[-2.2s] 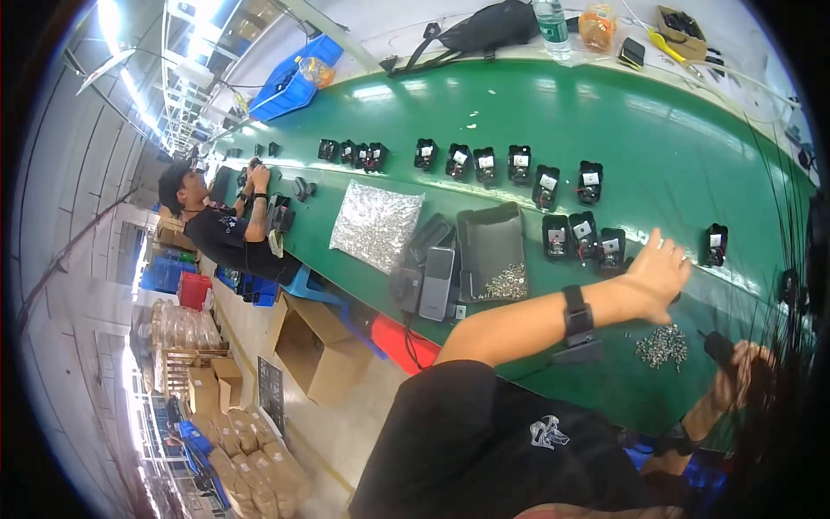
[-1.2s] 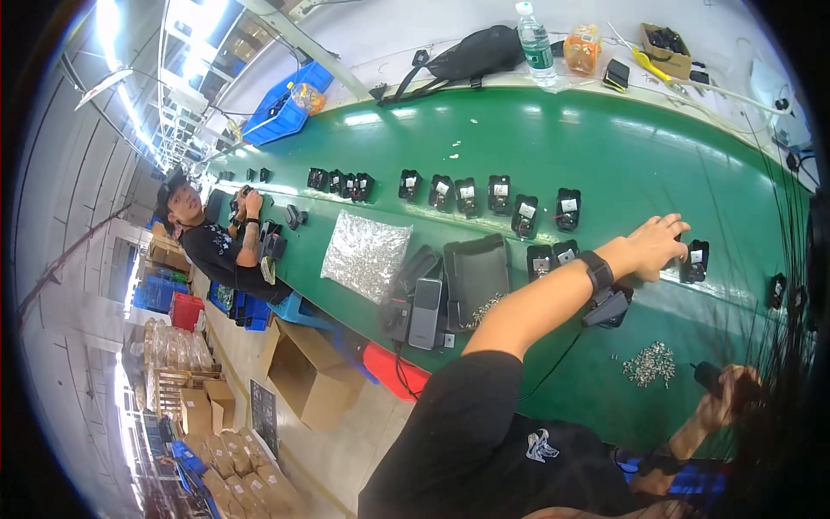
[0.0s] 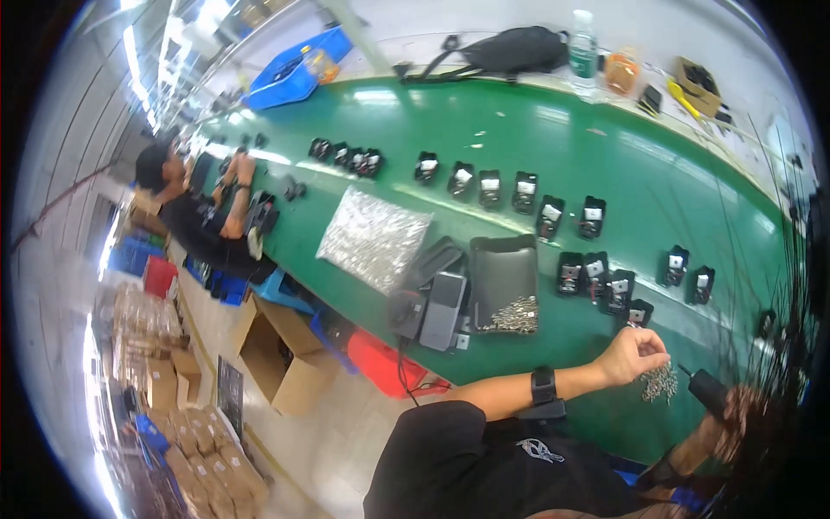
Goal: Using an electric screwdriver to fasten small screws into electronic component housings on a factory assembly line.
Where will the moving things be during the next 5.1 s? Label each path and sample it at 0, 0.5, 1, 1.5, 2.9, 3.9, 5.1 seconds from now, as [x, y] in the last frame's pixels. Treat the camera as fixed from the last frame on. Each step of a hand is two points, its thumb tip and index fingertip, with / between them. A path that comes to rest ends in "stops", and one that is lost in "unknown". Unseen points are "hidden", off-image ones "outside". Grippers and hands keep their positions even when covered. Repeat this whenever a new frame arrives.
black corded electric screwdriver: [713, 393] [723, 391] [734, 389] [746, 386] [649, 237] [738, 296] [750, 332]
black component housing with white label: [674, 266] [674, 266] [674, 266] [674, 266] hidden [652, 231] [690, 278]
left hand: [664, 361]/[662, 358] [625, 334]/[623, 337] [649, 327]/[645, 342] [659, 340]/[666, 329] [656, 281]/[659, 242] [640, 244]/[650, 207] [639, 390]/[655, 375]
right hand: [739, 419]/[751, 404] [741, 338]/[748, 313] unknown

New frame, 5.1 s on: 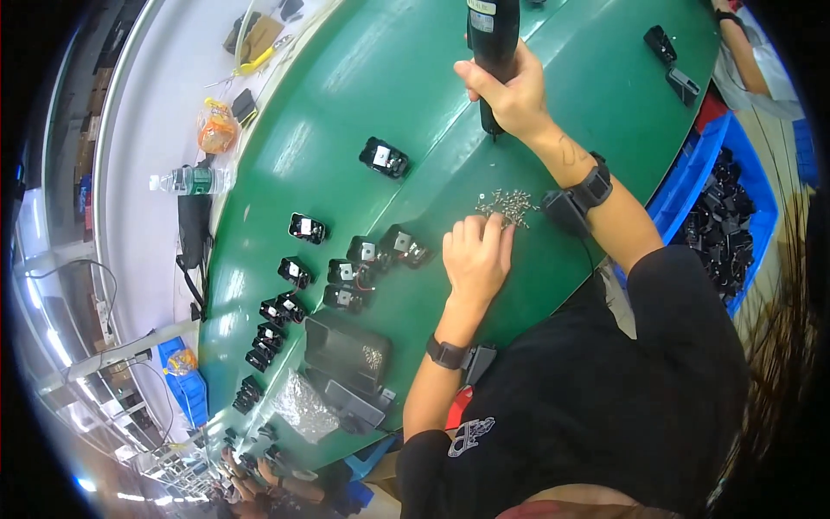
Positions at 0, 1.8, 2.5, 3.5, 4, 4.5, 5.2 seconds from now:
black corded electric screwdriver: [493, 45] outside [579, 1] [525, 60] stops
black component housing with white label: [384, 158] [477, 56] [481, 45] [472, 52] [467, 58] [464, 57] [510, 9]
black component housing with white label: [499, 13] [499, 13] [499, 13] [486, 36] [481, 47] [471, 44] outside
left hand: [512, 233]/[497, 213] [495, 89]/[447, 59] [491, 70]/[441, 24] [483, 73]/[445, 41] [486, 75]/[446, 46] [483, 79]/[440, 50] [527, 28]/outside
right hand: [456, 69]/[471, 55] [571, 20]/[591, 5] [554, 37]/[574, 10] [510, 4]/outside outside [476, 51]/[476, 39] outside

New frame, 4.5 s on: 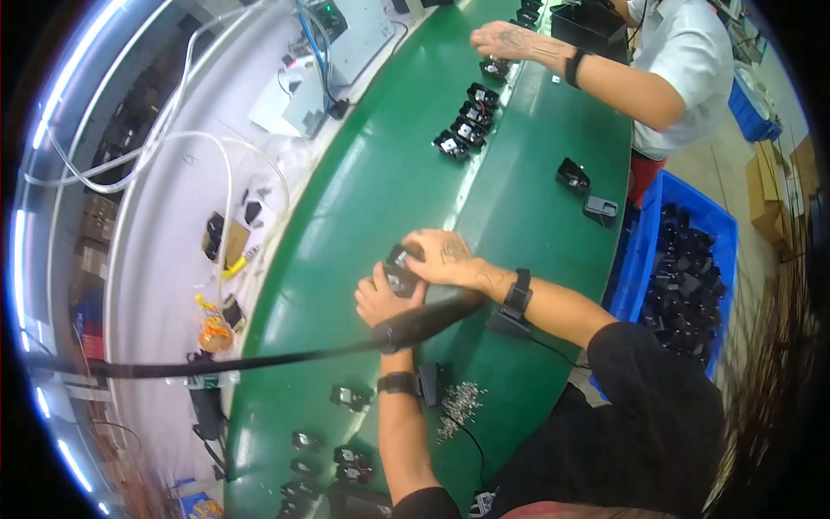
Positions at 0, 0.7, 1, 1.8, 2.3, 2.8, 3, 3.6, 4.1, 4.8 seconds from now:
black component housing with white label: [399, 279] [430, 209] [434, 199] [424, 198] [425, 202] [407, 232] stops
black component housing with white label: [405, 257] [433, 184] [439, 169] [425, 201] stops
black component housing with white label: hidden hidden hidden hidden hidden hidden hidden [353, 448] [362, 391] [386, 265]
black component housing with white label: hidden hidden hidden hidden hidden hidden hidden hidden [377, 284] [393, 249]
left hand: [424, 281]/[381, 264] [451, 213]/[410, 191] [456, 204]/[411, 182] [444, 204]/[406, 182] [447, 216]/[396, 181] [409, 358]/[381, 342] [380, 437]/[350, 431] [373, 442]/[330, 441] [401, 285]/[357, 269] [418, 293]/[371, 266]
right hand: [411, 260]/[409, 244] [442, 179]/[440, 170] [447, 166]/[448, 156] [452, 229]/[452, 223] [451, 235]/[449, 231] [456, 221]/[452, 218] [454, 214]/[452, 211] [457, 220]/[455, 215] [451, 230]/[452, 227] [449, 234]/[450, 231]

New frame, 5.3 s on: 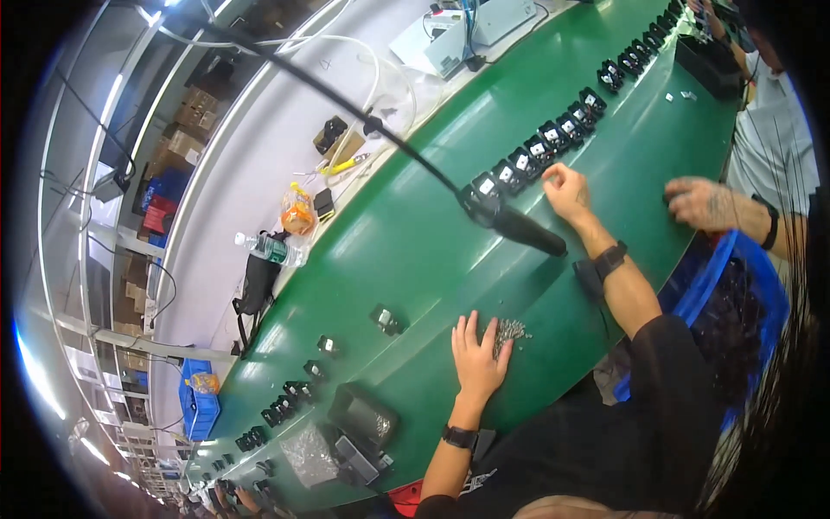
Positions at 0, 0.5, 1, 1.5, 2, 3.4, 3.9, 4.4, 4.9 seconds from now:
black corded electric screwdriver: [512, 223] [516, 228] [476, 261] [412, 314] [432, 327] [492, 185] [510, 178] [452, 178] [437, 184]
black component housing with white label: [468, 199] [452, 212] [452, 212] [452, 212] [452, 212] [460, 217] [457, 215] [460, 222] [462, 227]
left hand: [508, 341]/[493, 320] [499, 340]/[491, 336] [473, 342]/[472, 340] [421, 341]/[428, 339] [411, 344]/[423, 350] [458, 217]/[451, 206] [465, 220]/[450, 203] [479, 235]/[442, 200] [486, 239]/[440, 201]
right hand: [544, 182]/[546, 177] [529, 186]/[516, 190] [499, 281]/[499, 254] [412, 336]/[403, 306] [417, 346]/[415, 317] [489, 221]/[495, 188] [499, 216]/[503, 184] [454, 199]/[454, 178] [446, 200]/[444, 176]

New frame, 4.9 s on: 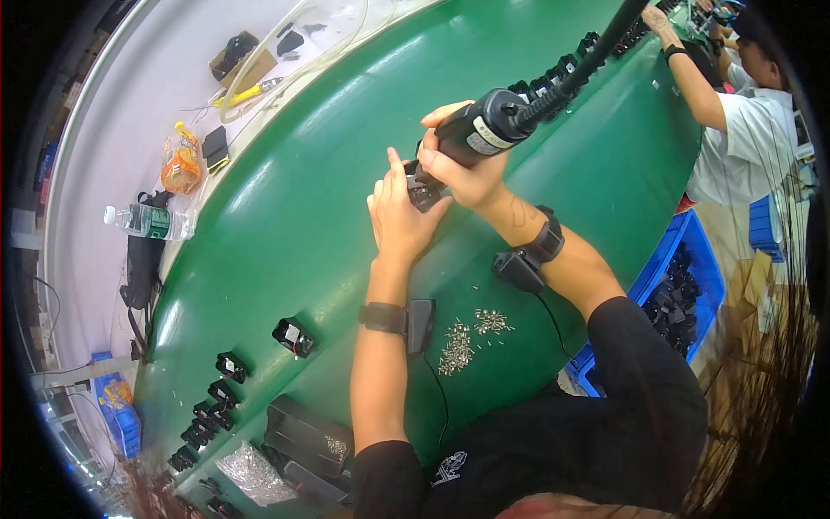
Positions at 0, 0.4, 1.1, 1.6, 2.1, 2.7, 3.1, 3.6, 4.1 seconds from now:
black corded electric screwdriver: [472, 134] [462, 135] [491, 160] [553, 251] [588, 294] [573, 284] [587, 260] [551, 237] [466, 201]
black component housing with white label: [423, 187] [424, 190] [401, 206] [343, 271] stops
left hand: [446, 203]/[390, 148] [446, 206]/[397, 154] [429, 212]/[386, 180] [461, 280]/[453, 263] [480, 278]/[478, 264] [523, 337]/[512, 292] [521, 311]/[519, 297] [512, 299]/[504, 297] [492, 308]/[487, 309]
right hand: [424, 153]/[429, 117] [416, 160]/[419, 130] [440, 187]/[450, 135] [520, 278]/[515, 239] [546, 300]/[568, 264] [525, 290]/[538, 266] [559, 265]/[566, 233] [520, 246]/[525, 218] [466, 243]/[477, 216]

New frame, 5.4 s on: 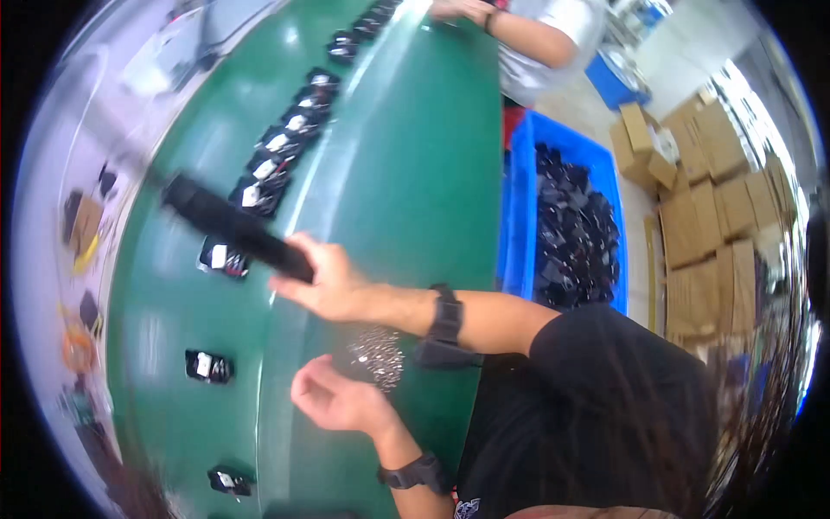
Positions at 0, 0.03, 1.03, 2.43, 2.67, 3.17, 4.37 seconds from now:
black corded electric screwdriver: [237, 227] [242, 221] [371, 188] [347, 222] [383, 255] [388, 207] [176, 242]
black component housing with white label: [224, 258] [224, 258] [224, 258] [224, 258] [224, 258] [224, 258] [231, 299]
left hand: [304, 366]/[306, 368] [311, 366]/[311, 368] [300, 409]/[317, 403] [298, 381]/[307, 354] [294, 388]/[301, 357] [305, 387]/[329, 366] [253, 298]/[210, 286]
right hand: [274, 285]/[281, 254] [275, 280]/[284, 252] [327, 287]/[332, 260] [319, 376]/[293, 335] [321, 396]/[300, 369] [354, 354]/[310, 269] [166, 298]/[139, 268]

